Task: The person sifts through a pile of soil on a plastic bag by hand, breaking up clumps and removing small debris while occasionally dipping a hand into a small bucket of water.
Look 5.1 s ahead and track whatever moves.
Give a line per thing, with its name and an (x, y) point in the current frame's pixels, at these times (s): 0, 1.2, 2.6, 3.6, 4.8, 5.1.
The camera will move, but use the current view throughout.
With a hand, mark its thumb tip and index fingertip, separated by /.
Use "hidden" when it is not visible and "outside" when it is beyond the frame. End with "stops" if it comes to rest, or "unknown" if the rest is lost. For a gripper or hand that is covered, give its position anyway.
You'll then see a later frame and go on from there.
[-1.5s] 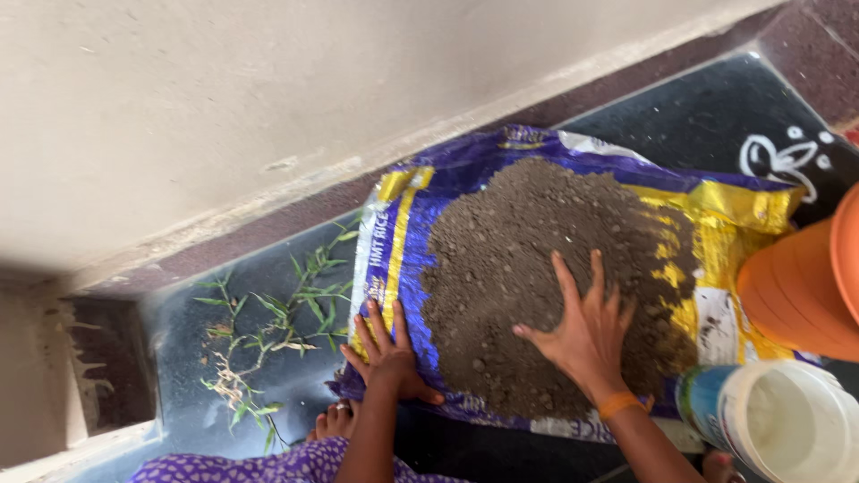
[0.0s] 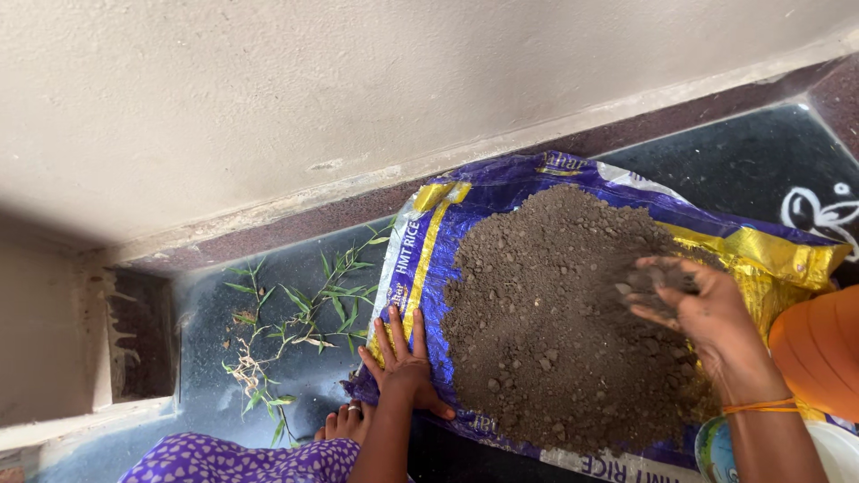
right hand: (657, 285)/(643, 269) (620, 339)/(612, 302) (548, 335)/(563, 301) (607, 342)/(610, 311) (598, 347)/(673, 326) (587, 332)/(627, 295)

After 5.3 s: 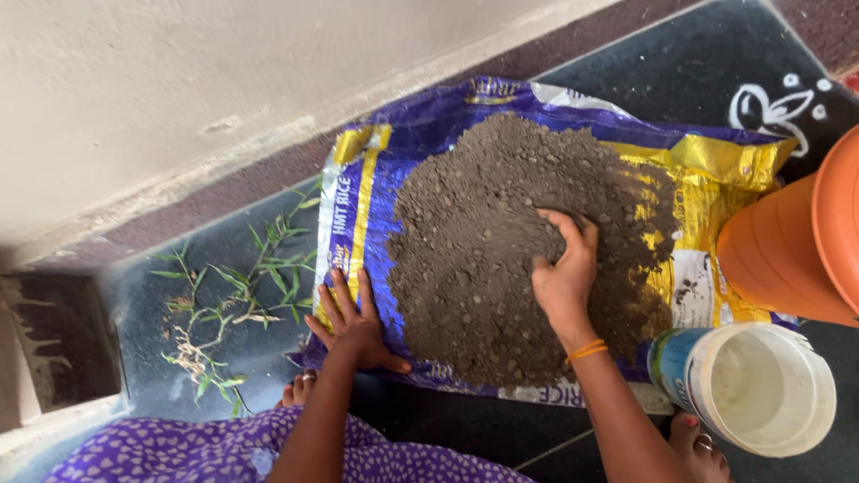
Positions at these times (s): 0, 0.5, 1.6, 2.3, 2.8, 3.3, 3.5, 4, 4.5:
right hand: (542, 257)/(546, 213) (503, 210)/(507, 207) (599, 293)/(621, 277) (467, 280)/(537, 218) (535, 273)/(540, 222) (565, 177)/(561, 190) (563, 201)/(547, 192) (583, 212)/(595, 188) (506, 241)/(572, 179)

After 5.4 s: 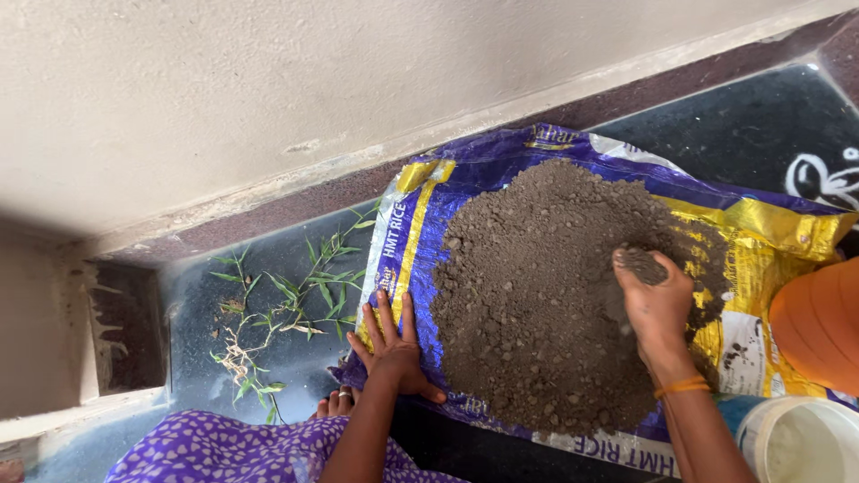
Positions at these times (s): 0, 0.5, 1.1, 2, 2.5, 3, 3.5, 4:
small soil clump: (642, 266) (603, 251) (590, 265) (599, 268) (621, 274) (624, 294) (646, 287) (665, 284)
right hand: (618, 261)/(632, 256) (593, 254)/(587, 250) (573, 263)/(571, 252) (583, 265)/(576, 250) (612, 261)/(599, 277) (605, 287)/(609, 280) (640, 276)/(622, 273) (681, 290)/(653, 266)

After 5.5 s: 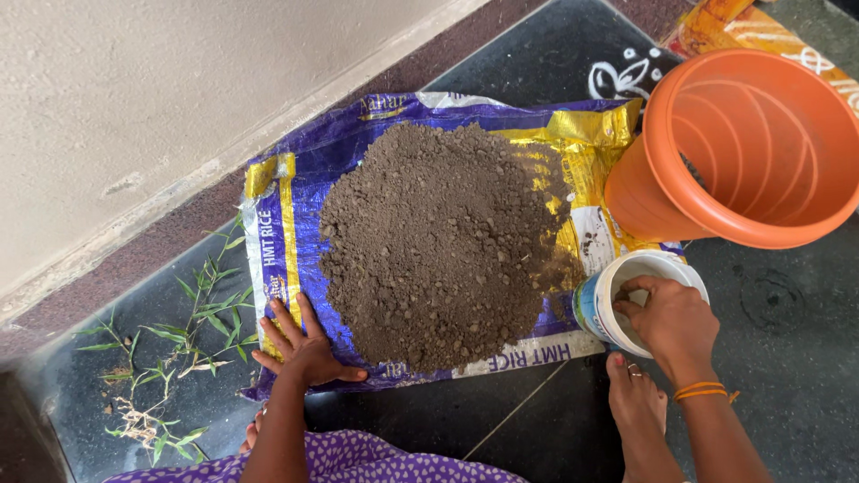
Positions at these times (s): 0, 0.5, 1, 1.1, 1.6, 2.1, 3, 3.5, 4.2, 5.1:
small soil clump: (625, 301) (622, 294) (609, 239) (562, 231) (435, 214) (435, 203) hidden hidden hidden hidden
right hand: (616, 305)/(626, 289) (618, 304)/(626, 285) (613, 248)/(612, 233) (564, 236)/(558, 220) (433, 213)/(424, 204) (424, 215)/(430, 207) (433, 286)/(428, 234) (433, 192)/(422, 175) (465, 238)/(451, 224) (447, 251)/(455, 228)

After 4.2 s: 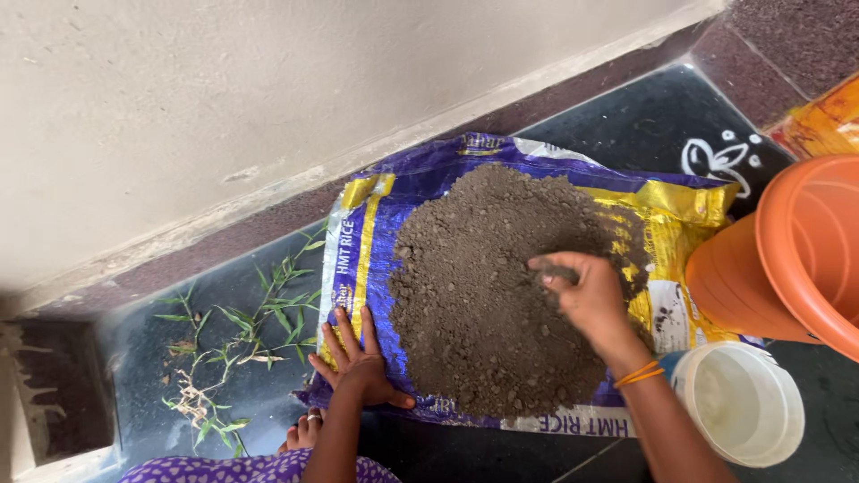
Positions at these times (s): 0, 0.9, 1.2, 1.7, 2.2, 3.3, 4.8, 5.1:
small soil clump: hidden (554, 282) (555, 277) (735, 381) (717, 378) (548, 264) (667, 324) (580, 273)
right hand: (544, 280)/(532, 264) (536, 293)/(549, 272) (550, 280)/(548, 260) (724, 389)/(726, 372) (702, 389)/(713, 370) (545, 262)/(538, 258) (672, 336)/(665, 318) (573, 268)/(560, 265)

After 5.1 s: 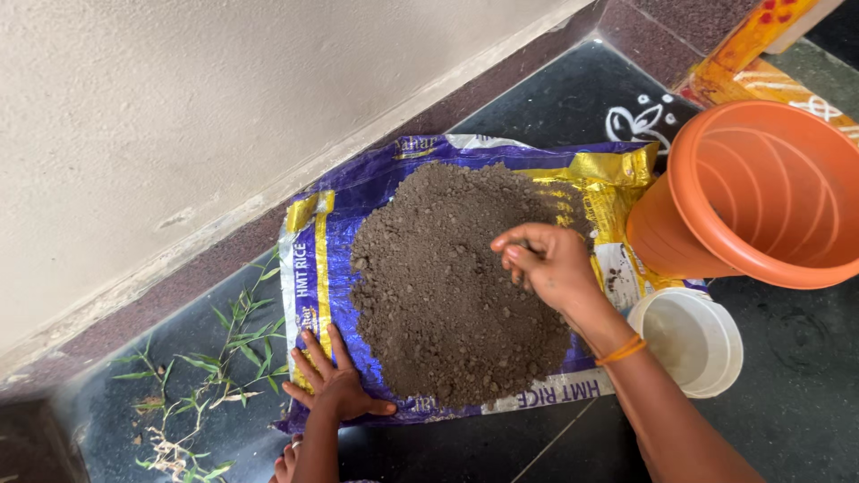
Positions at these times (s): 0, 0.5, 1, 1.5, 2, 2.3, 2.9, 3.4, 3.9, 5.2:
small soil clump: (514, 251) (470, 239) (476, 241) (490, 249) (660, 342) (677, 316) (465, 239) (440, 236) (450, 236) hidden
right hand: (507, 247)/(495, 247) (465, 241)/(450, 230) (470, 246)/(462, 249) (487, 252)/(483, 256) (655, 350)/(665, 337) (665, 315)/(677, 307) (453, 224)/(455, 250) (428, 231)/(440, 257) (446, 234)/(441, 232) (539, 254)/(525, 239)

